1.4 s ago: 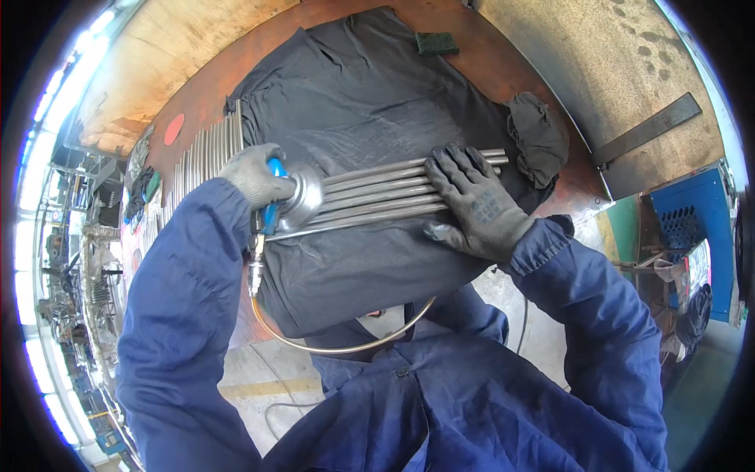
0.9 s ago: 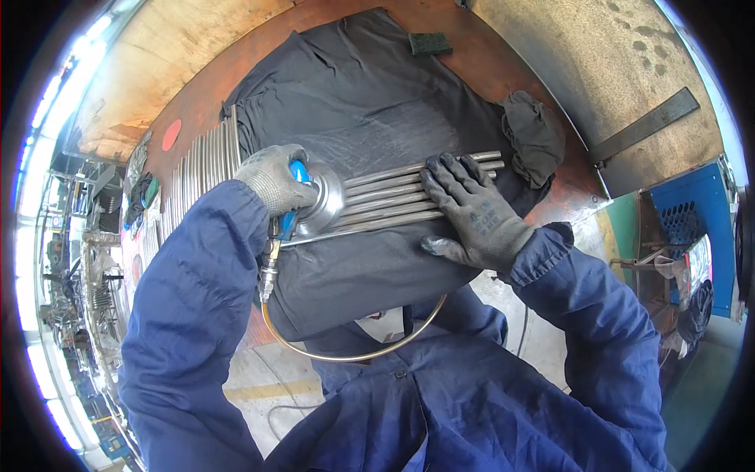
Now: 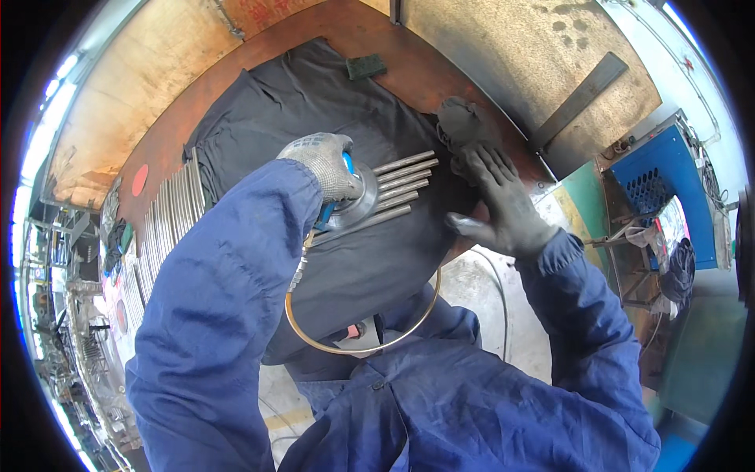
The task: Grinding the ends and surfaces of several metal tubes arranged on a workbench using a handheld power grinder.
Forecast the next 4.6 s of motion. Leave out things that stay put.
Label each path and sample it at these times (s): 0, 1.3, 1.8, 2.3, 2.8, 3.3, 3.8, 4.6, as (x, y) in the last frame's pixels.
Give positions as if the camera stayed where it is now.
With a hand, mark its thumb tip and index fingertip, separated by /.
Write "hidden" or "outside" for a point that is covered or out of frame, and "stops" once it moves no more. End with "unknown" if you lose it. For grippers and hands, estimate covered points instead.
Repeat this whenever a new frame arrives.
blue pneumatic disc sander: (347, 192) (257, 171) (186, 264) (214, 262) (250, 238) (219, 263) (220, 270) (221, 270)
small bunch of steel tubes: (383, 195) (383, 195) (313, 226) (317, 247) stops
left hand: (354, 187)/(344, 151) (246, 180)/(234, 136) (166, 268)/(161, 243) (192, 267)/(186, 243) (233, 244)/(222, 220) (144, 305)/(160, 251) (147, 331)/(169, 283) (175, 333)/(183, 291)
right hand: (455, 223)/(475, 150) (332, 322)/(336, 251) (390, 222)/(399, 174) (372, 281)/(380, 222) (282, 317)/(288, 286) (273, 346)/(274, 305) (279, 353)/(272, 295) (275, 351)/(264, 293)

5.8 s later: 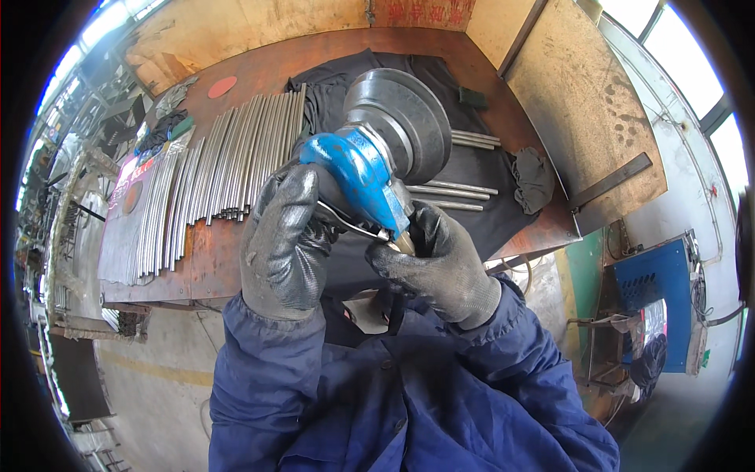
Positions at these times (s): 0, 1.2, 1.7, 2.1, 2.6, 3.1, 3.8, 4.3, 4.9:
blue pneumatic disc sander: (375, 151) (380, 150) (373, 155) (380, 152) (395, 154) (475, 128) (517, 117) (518, 118) (524, 117)
small bunch of steel tubes: (431, 192) (431, 192) (431, 192) (431, 192) (431, 192) (431, 192) (431, 192) (431, 192) (442, 149)
left hand: (302, 202)/(311, 168) (279, 202)/(304, 173) (269, 215)/(302, 173) (287, 209)/(312, 181) (309, 191)/(323, 162) (299, 213)/(335, 181) (265, 251)/(289, 232) (378, 146)/(373, 119) (376, 169)/(389, 145)
right hand: (378, 254)/(380, 215) (379, 249)/(384, 207) (379, 252)/(394, 193) (383, 249)/(389, 199) (400, 248)/(401, 218) (464, 192)/(466, 186) (532, 121)/(528, 129) (540, 139)/(547, 131) (441, 200)/(433, 182)

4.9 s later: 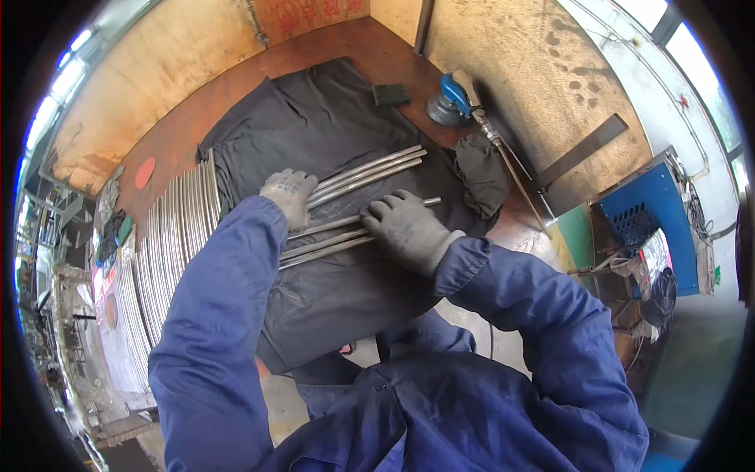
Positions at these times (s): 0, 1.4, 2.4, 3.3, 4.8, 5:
small bunch of steel tubes: (348, 206) (312, 234) (320, 237) (344, 209) (351, 196) (331, 213)
crumpled gray rag: (481, 172) (475, 175) (339, 216) (292, 215) (300, 211) (386, 164)
left hand: (308, 216)/(314, 183) (327, 253)/(293, 230) (319, 260)/(283, 219) (320, 271)/(289, 231) (302, 263)/(275, 221) (302, 257)/(275, 220)
right hand: (384, 230)/(370, 213) (480, 146)/(469, 138) (341, 206)/(335, 195) (296, 215)/(295, 203) (304, 212)/(308, 205) (380, 157)/(388, 150)

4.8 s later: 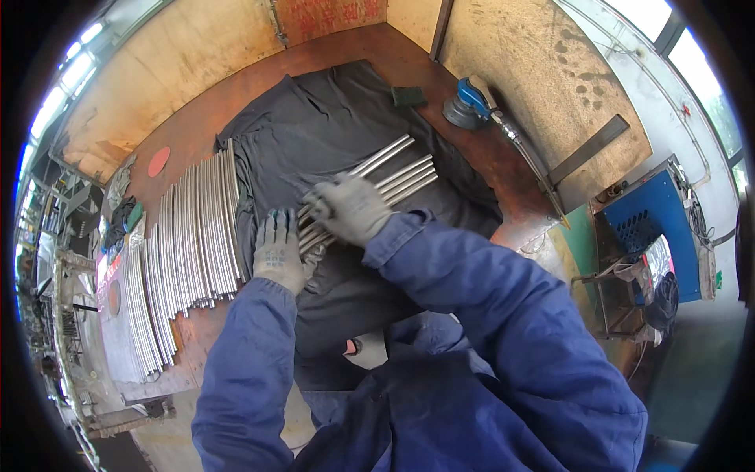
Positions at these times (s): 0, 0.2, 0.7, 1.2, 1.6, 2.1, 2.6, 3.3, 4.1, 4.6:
small bunch of steel tubes: (372, 189) (352, 204) (372, 190) (333, 206) (350, 207) (331, 209) (343, 204) (340, 203) (345, 208) (355, 220)
crumpled gray rag: (321, 201) (406, 161) (323, 210) (380, 181) (305, 247) (352, 180) (292, 217) (289, 224) (302, 191) (316, 211)
left hand: (317, 255)/(292, 212) (317, 249)/(293, 211) (313, 244)/(291, 207) (313, 244)/(281, 202) (329, 238)/(322, 219) (364, 199)/(361, 176) (298, 232)/(291, 204) (304, 234)/(294, 209) (301, 178)/(297, 170) (323, 210)/(316, 194)
right hand: (324, 202)/(328, 196) (400, 154)/(407, 148) (331, 210)/(330, 199) (378, 167)/(387, 155) (324, 218)/(293, 228) (378, 159)/(374, 143) (366, 167)/(366, 145) (369, 167)/(366, 146) (377, 179)/(370, 166) (379, 184)/(374, 168)

